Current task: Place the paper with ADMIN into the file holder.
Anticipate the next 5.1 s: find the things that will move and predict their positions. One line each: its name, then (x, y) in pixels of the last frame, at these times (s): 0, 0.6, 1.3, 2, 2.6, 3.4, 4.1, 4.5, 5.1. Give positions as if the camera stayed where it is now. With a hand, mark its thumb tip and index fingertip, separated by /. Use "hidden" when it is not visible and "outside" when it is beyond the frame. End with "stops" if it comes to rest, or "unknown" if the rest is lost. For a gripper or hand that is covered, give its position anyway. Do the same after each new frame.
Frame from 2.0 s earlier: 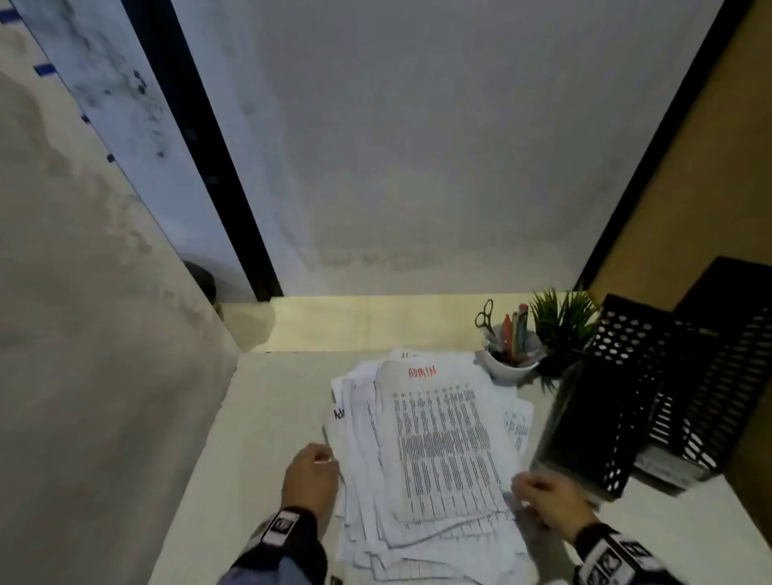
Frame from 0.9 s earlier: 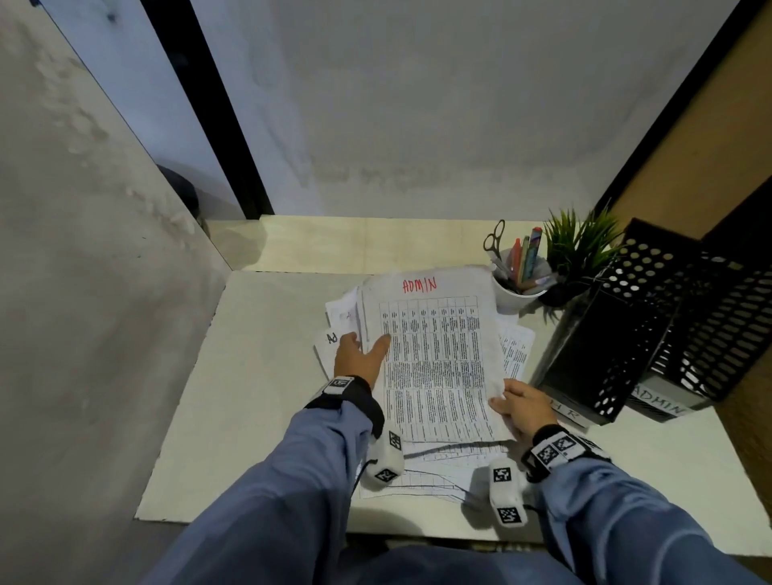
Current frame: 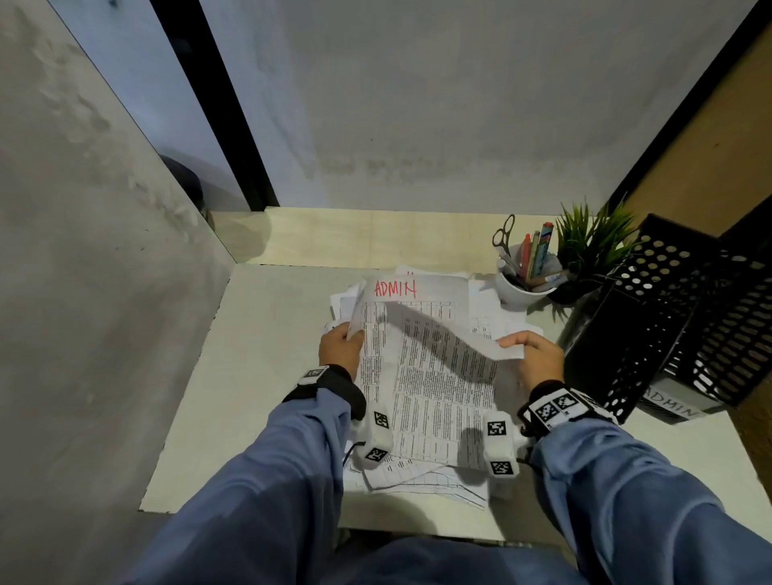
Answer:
sheaf of papers marked ADMIN: (428, 368) (438, 393) (440, 398) (445, 369) (459, 331) outside outside (770, 286) (760, 326)
left hand: (361, 333)/(360, 342) (377, 370)/(395, 361) (331, 348)/(337, 338) (401, 313)/(393, 317) (412, 337)/(411, 335) (734, 266)/(743, 255) outside/(739, 315) (747, 331)/(719, 324) (570, 352)/(538, 339)
right hand: (512, 359)/(501, 346) (492, 355)/(494, 341) (490, 376)/(487, 368) (493, 345)/(490, 332) (492, 351)/(487, 340) outside outside/(760, 369) outside (651, 401)/(643, 438)

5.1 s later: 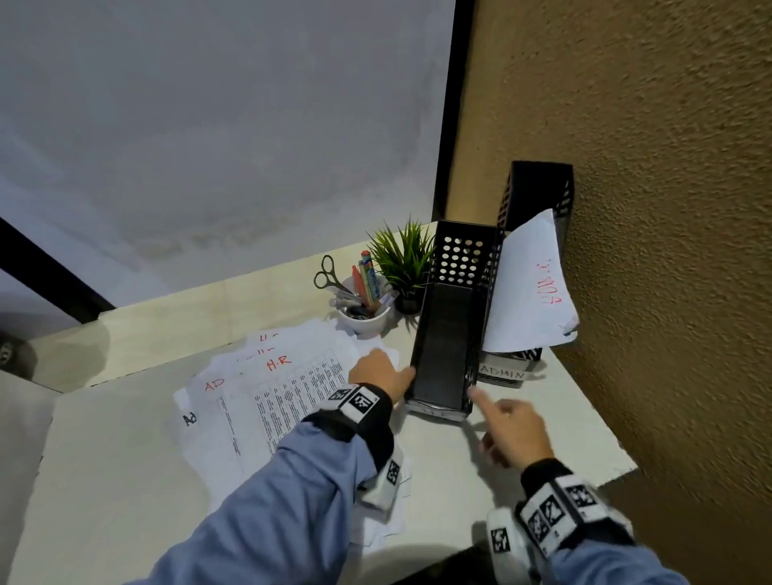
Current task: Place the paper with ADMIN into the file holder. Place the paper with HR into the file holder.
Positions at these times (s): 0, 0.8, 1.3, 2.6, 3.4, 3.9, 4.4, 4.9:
sheaf of papers marked HR in red: (296, 400) (296, 400) (258, 446) (282, 451) (274, 394) (384, 279) (461, 275) (446, 307)
left hand: (407, 366)/(383, 362) (276, 431)/(233, 434) (256, 440)/(250, 447) (236, 458)/(236, 447) (247, 413)/(251, 411) (330, 274)/(329, 301) (426, 268)/(427, 279) (386, 286)/(383, 290)
right hand: (472, 388)/(481, 422) (438, 400)/(432, 405) (351, 416)/(352, 413) (354, 401)/(347, 394) (328, 393)/(324, 391) (432, 358)/(435, 352) (460, 391)/(448, 370) (446, 387)/(444, 381)

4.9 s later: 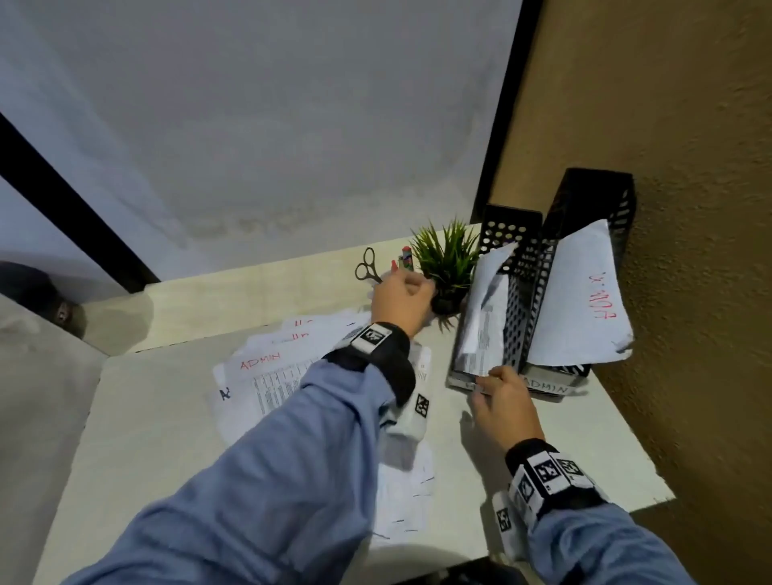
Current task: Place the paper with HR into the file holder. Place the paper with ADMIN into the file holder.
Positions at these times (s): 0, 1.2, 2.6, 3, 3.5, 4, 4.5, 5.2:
sheaf of papers marked ADMIN: (277, 386) (324, 433) (334, 405) (346, 433) (340, 417) (342, 426) (349, 436) (340, 417)
left hand: (430, 282)/(425, 286) (253, 444)/(271, 432) (254, 395)/(278, 411) (298, 409)/(280, 408) (266, 417)/(271, 402) (277, 440)/(279, 434) (307, 413)/(281, 421) (243, 414)/(259, 406)
right hand: (479, 390)/(477, 384) (378, 390)/(365, 386) (384, 405)/(383, 394) (399, 409)/(392, 410) (407, 409)/(394, 404) (411, 399)/(403, 392) (405, 411)/(397, 410) (405, 417)/(404, 405)

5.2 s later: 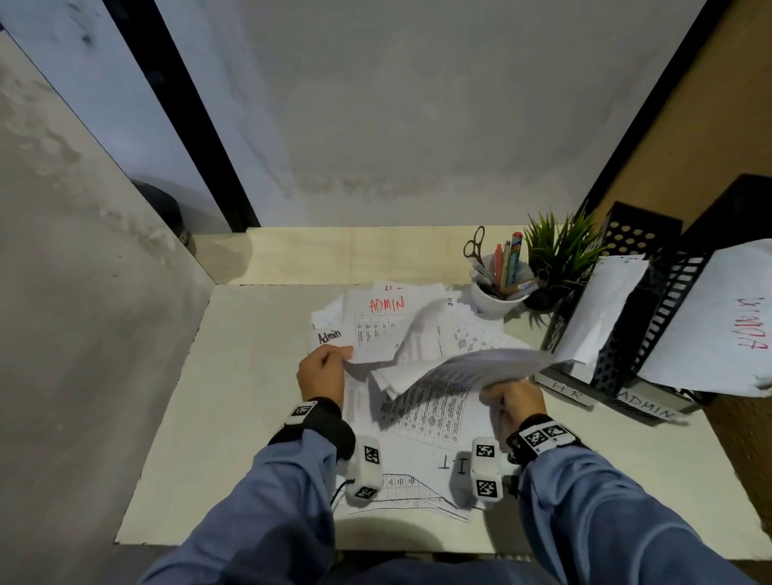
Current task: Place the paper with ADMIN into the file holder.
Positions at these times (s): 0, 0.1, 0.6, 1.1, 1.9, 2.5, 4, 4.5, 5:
sheaf of papers marked ADMIN: (714, 326) (714, 326) (714, 326) (714, 326) (714, 326) (714, 326) outside outside outside
sheaf of papers marked ADMIN: (432, 384) (431, 380) (431, 394) (428, 390) (427, 377) (438, 330) outside (760, 280) outside
left hand: (338, 360)/(355, 355) (356, 367)/(365, 363) (359, 342)/(358, 370) (352, 360)/(352, 344) (361, 347)/(372, 354) (408, 335)/(401, 337) (722, 324)/(740, 267) (701, 349)/(689, 335) (697, 332)/(715, 284)

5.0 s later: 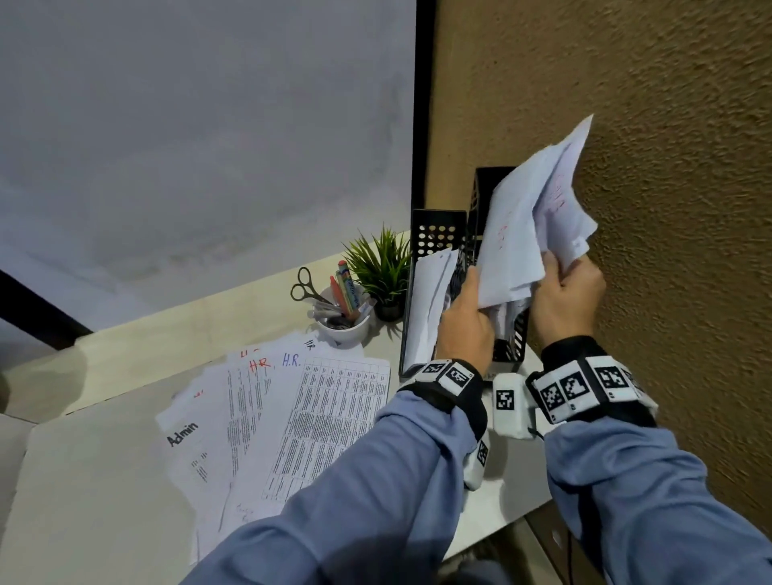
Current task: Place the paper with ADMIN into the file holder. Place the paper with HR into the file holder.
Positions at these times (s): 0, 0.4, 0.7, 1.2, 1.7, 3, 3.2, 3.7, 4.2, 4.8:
sheaf of papers marked ADMIN: (564, 205) (558, 198) (579, 141) (571, 201) (512, 250) (520, 283) stops
sheaf of papers marked ADMIN: (513, 235) (504, 236) (506, 241) (521, 225) (492, 256) (513, 280) stops
sheaf of papers marked HR in blue: (316, 422) (316, 422) (316, 422) (316, 422) (316, 422) (315, 469) (318, 484) (318, 471) (305, 451) (274, 381)
left hand: (477, 310)/(477, 266) (475, 311)/(467, 274) (463, 305)/(454, 266) (485, 303)/(476, 261) (489, 311)/(482, 313) (224, 487)/(237, 476) (215, 457)/(203, 460) (240, 463)/(233, 467) (236, 487)/(236, 488) (194, 406)/(190, 403)
right hand: (544, 256)/(538, 264) (562, 233)/(557, 255) (581, 179)/(579, 210) (541, 250)/(531, 248) (508, 301)/(500, 294) unknown

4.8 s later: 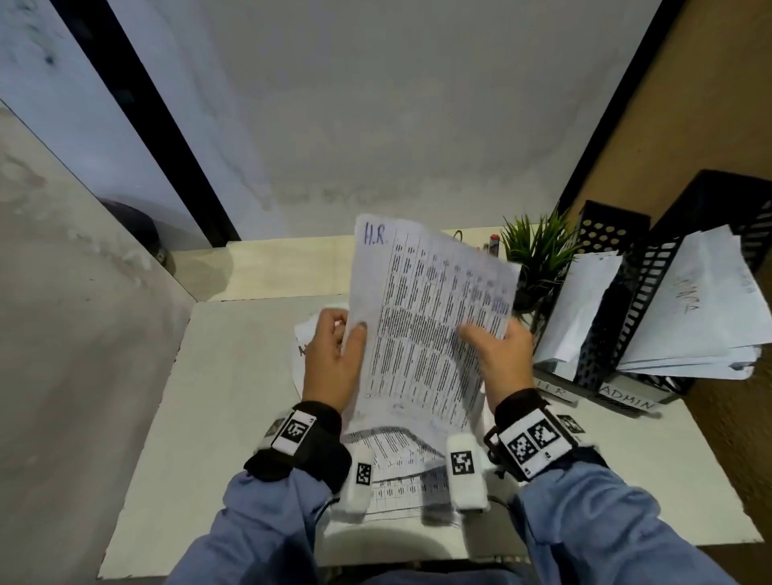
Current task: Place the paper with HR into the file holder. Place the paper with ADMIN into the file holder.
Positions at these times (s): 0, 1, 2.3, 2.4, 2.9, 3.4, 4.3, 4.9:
sheaf of papers marked HR in blue: (428, 328) (577, 259) (587, 274) (588, 271) (591, 284) stops
sheaf of papers marked ADMIN: (340, 367) (340, 367) (340, 367) (340, 367) (382, 406) (385, 402) (413, 406) (409, 413)
left hand: (361, 326)/(356, 322) (557, 209)/(548, 224) (576, 286)/(556, 283) (526, 289)/(518, 292) (335, 402)/(300, 395) (322, 395)/(341, 388) (348, 397)/(364, 387) (341, 379)/(326, 373)
right hand: (461, 328)/(463, 309) (591, 326)/(592, 309) (577, 304)/(590, 276) (572, 294)/(590, 264) (451, 400)/(457, 404) (434, 413)/(442, 380) (469, 387)/(470, 379) (464, 399)/(460, 387)

